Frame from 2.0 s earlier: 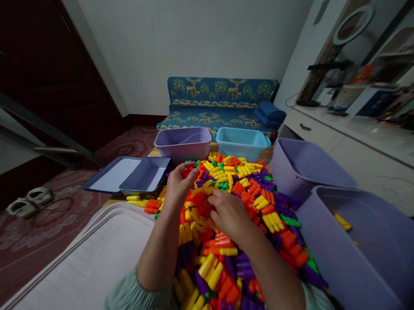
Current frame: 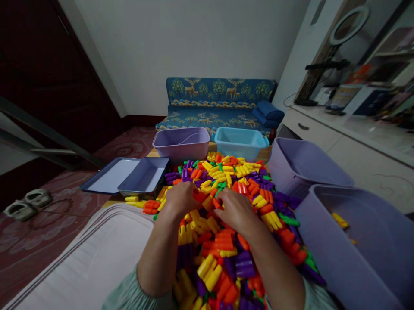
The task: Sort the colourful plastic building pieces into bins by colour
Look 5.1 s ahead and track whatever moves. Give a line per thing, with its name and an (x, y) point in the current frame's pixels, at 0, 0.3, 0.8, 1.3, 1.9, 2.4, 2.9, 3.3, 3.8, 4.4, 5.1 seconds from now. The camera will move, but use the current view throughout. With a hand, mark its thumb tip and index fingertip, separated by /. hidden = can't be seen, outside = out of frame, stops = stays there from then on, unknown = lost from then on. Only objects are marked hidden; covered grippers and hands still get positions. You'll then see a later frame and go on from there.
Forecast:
red building pieces: (194, 180) (196, 182) (202, 187) (194, 180) (183, 169) (167, 173) (149, 177) stops
left hand: (198, 203)/(197, 195) (205, 186)/(201, 186) (211, 191)/(208, 186) (207, 179)/(201, 175) (185, 175)/(177, 165) unknown
right hand: (217, 209)/(220, 204) (223, 199)/(220, 199) (232, 191)/(232, 188) (229, 192)/(231, 187) (230, 192)/(231, 188) (230, 193)/(231, 188) (229, 192)/(232, 188) (230, 193)/(232, 187) (228, 194)/(232, 189) (221, 192)/(223, 179) (234, 185)/(235, 190)

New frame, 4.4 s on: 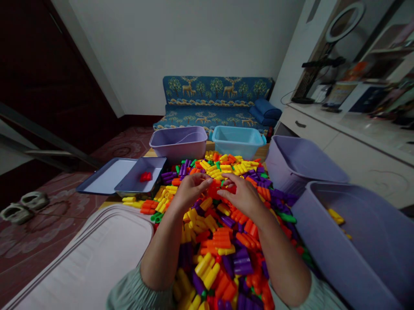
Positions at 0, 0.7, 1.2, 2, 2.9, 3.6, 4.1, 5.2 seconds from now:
purple building piece: hidden hidden hidden hidden hidden (249, 181) (248, 183) (227, 181)
left hand: (215, 179)/(212, 183) (198, 181)/(198, 175) unknown
right hand: (219, 191)/(220, 177) (231, 183)/(233, 188) (228, 186)/(230, 189) (227, 188)/(227, 187) (235, 183)/(231, 182) (247, 186)/(246, 175) (244, 188)/(243, 180) (222, 183)/(220, 182)

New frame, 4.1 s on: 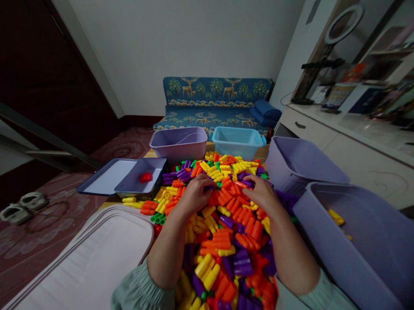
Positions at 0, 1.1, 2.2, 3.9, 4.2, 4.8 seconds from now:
bunch of purple building pieces: hidden (215, 175) (201, 173) hidden hidden hidden
purple building piece: (248, 183) (227, 181) (226, 184) (225, 186) (226, 185) hidden
left hand: (210, 190)/(218, 186) (217, 184)/(216, 166) (197, 173)/(197, 168) (182, 132)/(179, 130) (213, 181)/(210, 174) (211, 189)/(214, 184)
right hand: (245, 189)/(243, 180) (223, 183)/(220, 183) (222, 187)/(221, 176) (220, 189)/(219, 179) (222, 188)/(220, 179) (228, 192)/(221, 170)

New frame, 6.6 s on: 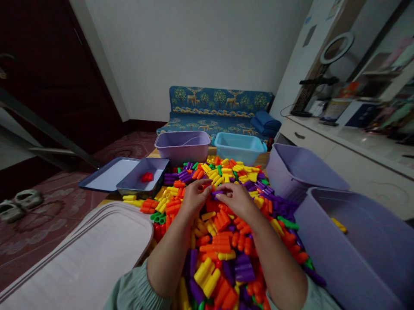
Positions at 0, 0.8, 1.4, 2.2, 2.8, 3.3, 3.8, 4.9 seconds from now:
small purple building piece: (218, 194) (234, 190) (243, 187) (221, 183) (219, 188) (231, 181) hidden hidden
bunch of orange building pieces: hidden hidden hidden hidden hidden hidden (219, 206) (218, 180)
left hand: (212, 186)/(213, 181) (225, 193)/(229, 184) (225, 204)/(235, 198) (216, 184)/(217, 185) (214, 182)/(216, 192) (214, 184)/(217, 183) (213, 190)/(216, 187) (221, 188)/(217, 177)
right hand: (217, 195)/(215, 190) (254, 190)/(253, 181) (246, 192)/(241, 185) (221, 186)/(219, 185) (214, 190)/(213, 190) (225, 183)/(225, 185) (226, 213)/(220, 203) (219, 181)/(217, 176)

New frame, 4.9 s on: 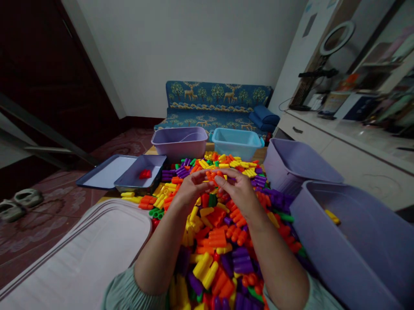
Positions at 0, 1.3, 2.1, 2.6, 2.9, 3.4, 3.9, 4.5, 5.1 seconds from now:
bunch of orange building pieces: (214, 176) (249, 166) (273, 170) (273, 163) (278, 161) (300, 164) hidden hidden hidden
left hand: (217, 184)/(214, 172) (229, 176)/(229, 170) (271, 166)/(282, 164) (270, 172)/(270, 173) (263, 175)/(265, 177) (267, 176)/(278, 175) (224, 186)/(230, 181) (207, 213)/(211, 210) (204, 191)/(208, 184)
right hand: (215, 176)/(213, 171) (245, 165)/(249, 163) (278, 168)/(277, 171) (280, 162)/(274, 162) (287, 160)/(284, 160) (319, 161)/(299, 155) (250, 164)/(247, 164) (233, 208)/(220, 203) (228, 192)/(222, 186)

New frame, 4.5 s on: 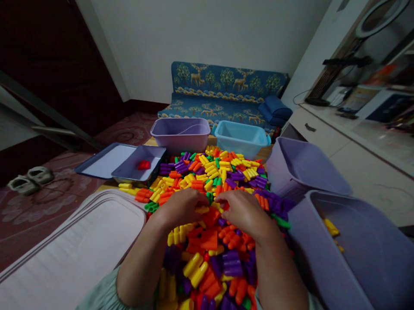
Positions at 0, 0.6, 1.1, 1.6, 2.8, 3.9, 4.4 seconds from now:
bunch of yellow building pieces: hidden (220, 194) (204, 182) (193, 182) (204, 184) stops
left hand: (201, 213)/(206, 210) (200, 191)/(206, 183) (204, 172)/(209, 174) (196, 174)/(197, 173) (211, 184)/(207, 177) (212, 182)/(208, 180) (213, 183)/(209, 181)
right hand: (228, 211)/(216, 204) (225, 194)/(219, 187) (211, 184)/(211, 174) (212, 174)/(212, 160) (214, 183)/(217, 179) (210, 183)/(209, 184) (211, 183)/(210, 182)

